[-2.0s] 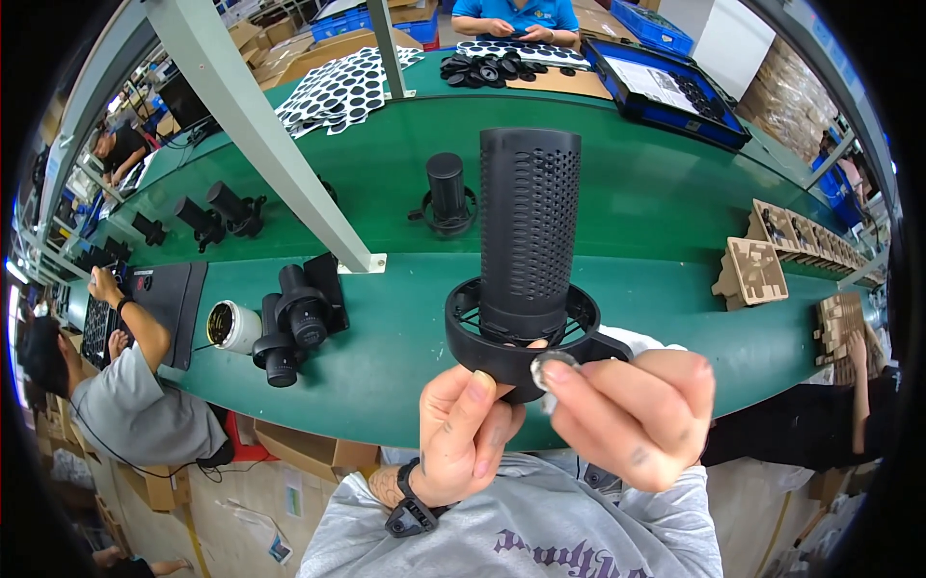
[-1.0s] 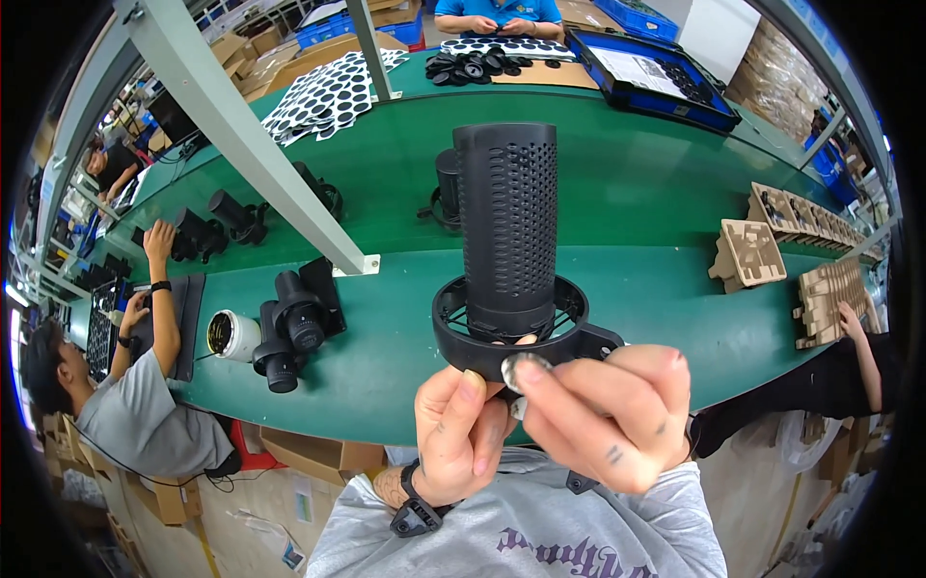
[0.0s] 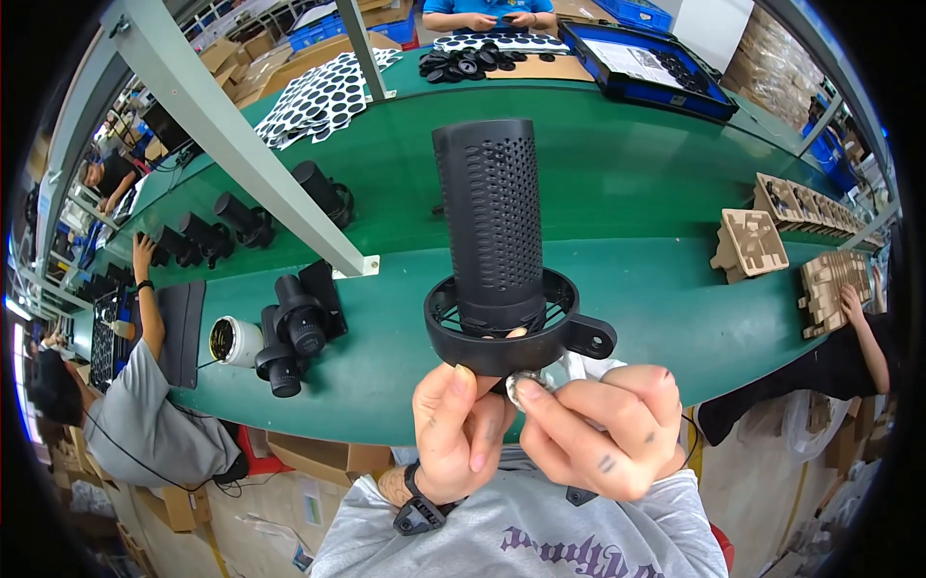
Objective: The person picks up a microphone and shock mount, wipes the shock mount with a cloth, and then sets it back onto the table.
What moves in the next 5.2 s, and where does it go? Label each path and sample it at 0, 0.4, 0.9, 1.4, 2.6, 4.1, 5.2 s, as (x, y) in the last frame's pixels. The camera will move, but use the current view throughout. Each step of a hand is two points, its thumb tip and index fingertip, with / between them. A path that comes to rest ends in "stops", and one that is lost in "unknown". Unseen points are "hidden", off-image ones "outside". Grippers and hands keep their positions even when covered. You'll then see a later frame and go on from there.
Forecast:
black microphone with shock mount: (496, 253) (503, 253) (503, 254) (505, 253) (566, 255) (623, 316) (624, 313)
white glove used as a cloth: (538, 384) (565, 368) (541, 361) (519, 368) (671, 358) (649, 352) (654, 345)
left hand: (444, 376)/(492, 364) (442, 371)/(489, 362) (444, 374)/(495, 359) (445, 379)/(492, 369) (488, 340)/(532, 324) (607, 353)/(619, 347) (608, 349)/(620, 341)
right hand: (560, 399)/(540, 386) (588, 374)/(569, 363) (581, 374)/(560, 356) (565, 385)/(538, 367) (689, 341)/(697, 321) (642, 369)/(656, 346) (654, 360)/(665, 339)

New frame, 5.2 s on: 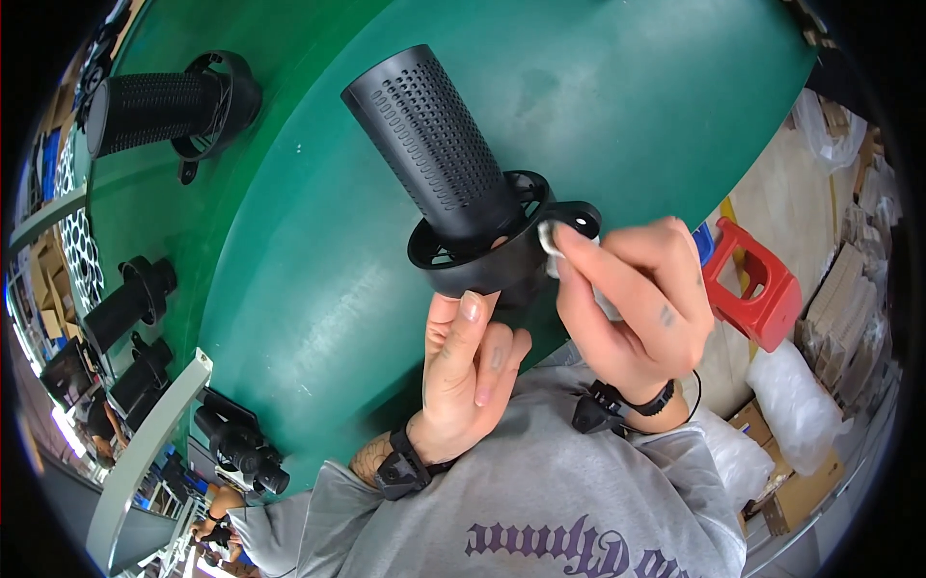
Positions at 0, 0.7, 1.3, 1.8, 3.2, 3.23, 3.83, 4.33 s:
black microphone with shock mount: (456, 185) (455, 182) (455, 177) (455, 181) (457, 216) (459, 215) (452, 222) hidden
white glove used as a cloth: (551, 243) (526, 244) (497, 280) (534, 284) (514, 312) (509, 312) (535, 303) (617, 495)
left hand: (460, 298)/(480, 252) (456, 291)/(481, 248) (451, 295)/(482, 304) (446, 296)/(475, 308) (432, 314)/(457, 310) (435, 313)/(461, 309) (424, 313)/(441, 317) unknown
right hand: (570, 258)/(570, 239) (554, 272)/(548, 244) (545, 290)/(524, 266) (550, 296)/(536, 279) (518, 326)/(503, 324) (517, 325)/(502, 323) (541, 318)/(538, 312) (677, 475)/(713, 505)

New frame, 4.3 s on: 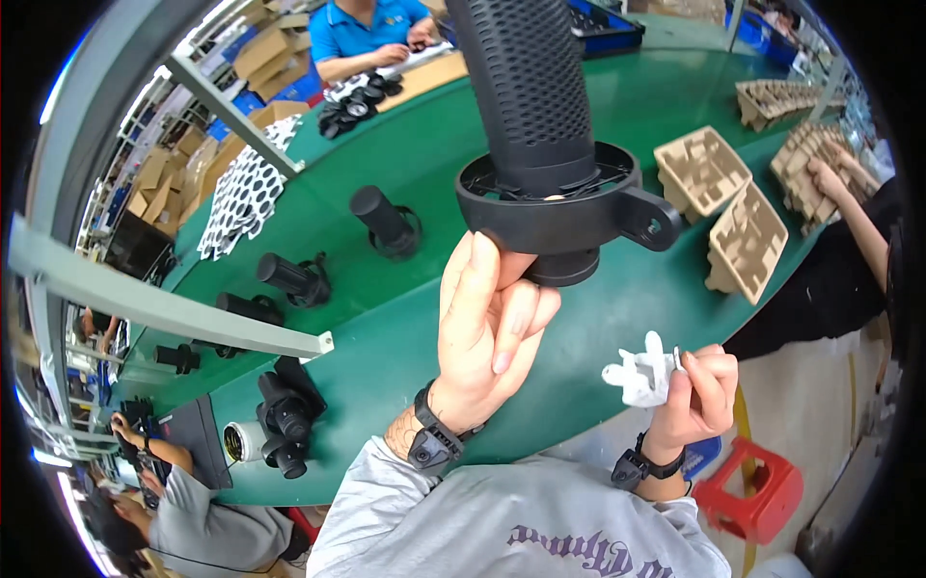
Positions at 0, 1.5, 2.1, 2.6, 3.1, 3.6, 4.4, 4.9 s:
black microphone with shock mount: (538, 137) (484, 508) (488, 471) (541, 369) (572, 371) (619, 412) (528, 287) (553, 318)
white glove used as a cloth: (642, 373) outside (553, 558) outside outside outside (587, 557) (573, 572)
left hand: (457, 246)/(516, 207) (402, 576)/(510, 518) (408, 558)/(529, 503) (388, 472)/(461, 508) (396, 467)/(476, 492) (392, 476)/(496, 493) (439, 424)/(499, 401) (439, 446)/(511, 409)
right hand: (668, 369)/(684, 353) (581, 558)/outside (615, 524)/outside (636, 560)/outside (866, 418)/(850, 384) (764, 573)/(767, 503) (666, 485)/(815, 443) (685, 455)/(882, 334)

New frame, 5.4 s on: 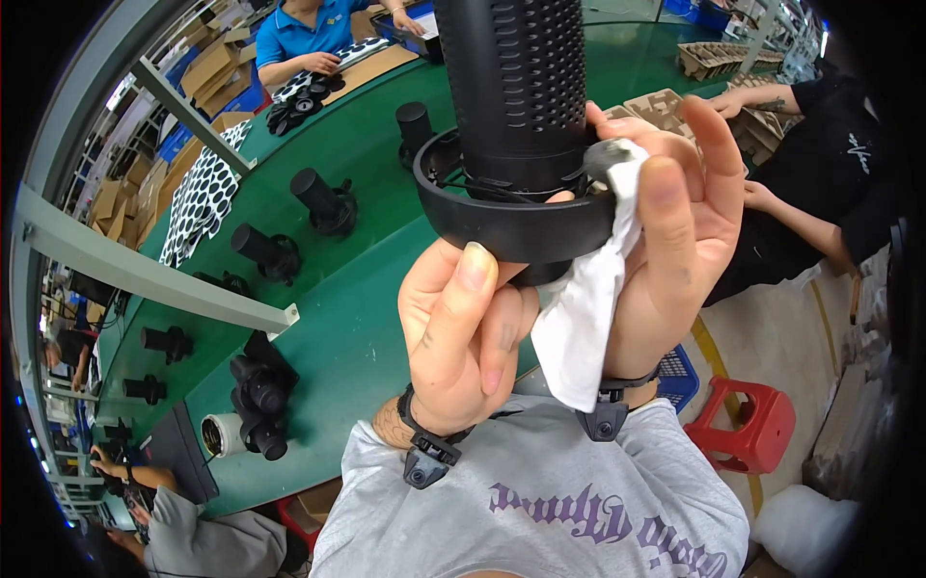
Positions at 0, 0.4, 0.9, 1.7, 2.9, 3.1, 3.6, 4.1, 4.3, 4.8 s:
black microphone with shock mount: (521, 130) (514, 131) (482, 125) (350, 231) (434, 167) (436, 161) (426, 149) (430, 142) stops
white glove used as a cloth: (587, 296) (633, 321) (625, 297) (506, 268) (538, 228) (522, 202) (518, 208) (522, 218) (498, 229) (491, 229)
left hand: (449, 251)/(513, 230) (428, 253)/(481, 233) (403, 262)/(454, 229) (325, 308)/(341, 283) (402, 240)/(427, 233) (410, 240)/(440, 228) (405, 239)/(437, 214) (413, 238)/(444, 211) (419, 241)/(451, 215) (418, 240)/(454, 223)
right hand: (658, 173)/(671, 89) (787, 278)/(782, 176) (733, 246)/(752, 142) (552, 243)/(560, 228) (543, 210)/(547, 185) (523, 213)/(521, 184) (540, 230)/(502, 199) (532, 235)/(509, 201) (508, 251)/(482, 219) (501, 257)/(475, 214)

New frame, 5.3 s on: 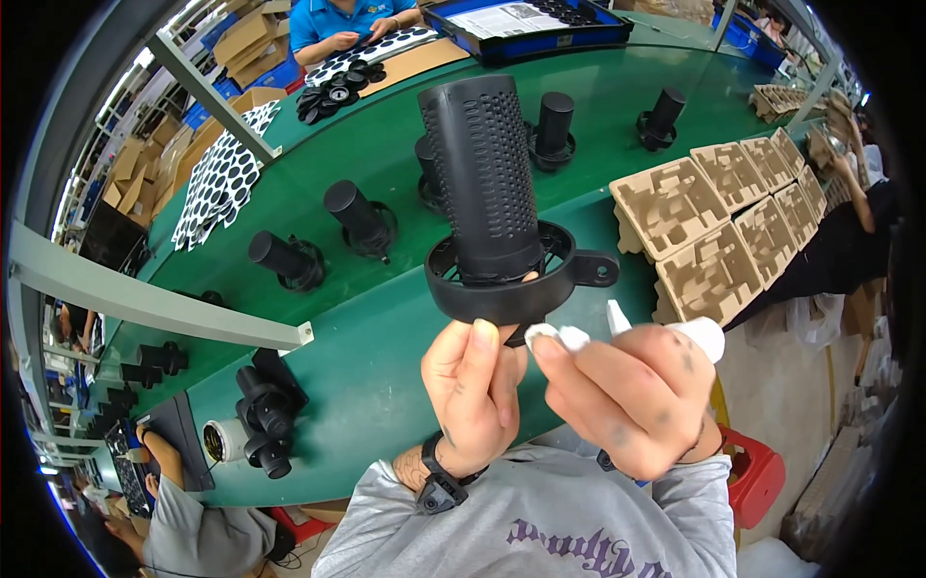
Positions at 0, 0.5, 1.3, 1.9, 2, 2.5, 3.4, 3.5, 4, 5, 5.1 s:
black microphone with shock mount: (489, 212) (497, 217) (520, 239) (505, 233) (512, 232) (504, 231) (498, 224) (496, 226) (476, 225) (494, 235) (509, 234)
white glove used as a cloth: (572, 338) (573, 329) (610, 240) (618, 259) (604, 286) (611, 309) (586, 337) (575, 328) (609, 323) (602, 351) (604, 349)
left hand: (475, 334)/(514, 309) (460, 347)/(506, 335) (469, 331)/(511, 337) (444, 339)/(492, 339) (448, 345)/(499, 342) (444, 362)/(501, 344) (457, 367)/(505, 347) (460, 362)/(507, 350) (439, 354)/(488, 339) (436, 373)/(496, 348) (441, 372)/(502, 348)
right hand: (583, 363)/(557, 340) (587, 361)/(564, 348) (646, 303)/(602, 262) (648, 328)/(610, 279) (639, 335)/(605, 285) (611, 359)/(585, 324) (585, 376)/(554, 363) (582, 380)/(546, 356) (617, 377)/(585, 351) (601, 383)/(576, 378) (595, 383)/(572, 379)

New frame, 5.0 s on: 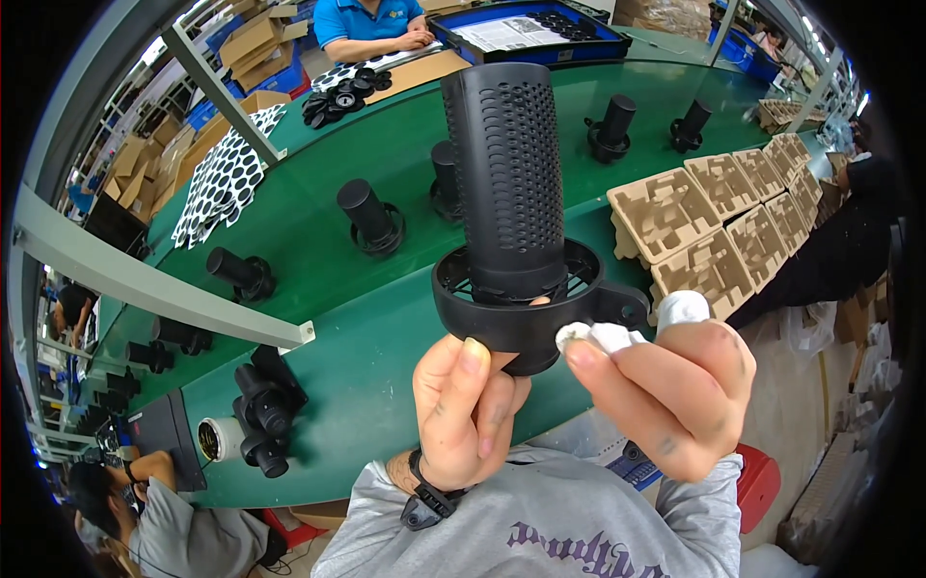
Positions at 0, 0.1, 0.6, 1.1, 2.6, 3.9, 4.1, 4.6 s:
black microphone with shock mount: (514, 224) (527, 223) (538, 223) (550, 229) (590, 288) (611, 282) (607, 277) (571, 316)
white glove used as a cloth: (608, 337) (609, 335) (646, 320) (671, 350) (396, 324) stops
black microphone with shock mount: (690, 126) (690, 126) (690, 126) (690, 126) (701, 126) (689, 138) (707, 110) (777, 318)
black microphone with shock mount: (611, 130) (611, 130) (611, 130) (611, 130) (611, 130) (691, 82) (707, 65) (798, 236)
left hand: (457, 350)/(513, 327) (462, 350)/(518, 328) (474, 343)/(526, 331) (479, 334)/(534, 322) (588, 333)/(586, 326) (571, 280)/(584, 232) (585, 265)/(585, 243) (521, 383)/(483, 321)
right hand: (609, 364)/(591, 348) (603, 362)/(588, 348) (635, 353)/(626, 323) (684, 357)/(695, 344) (714, 107)/(738, 98) (675, 108)/(655, 84) (705, 77)/(693, 44) (826, 297)/(849, 275)

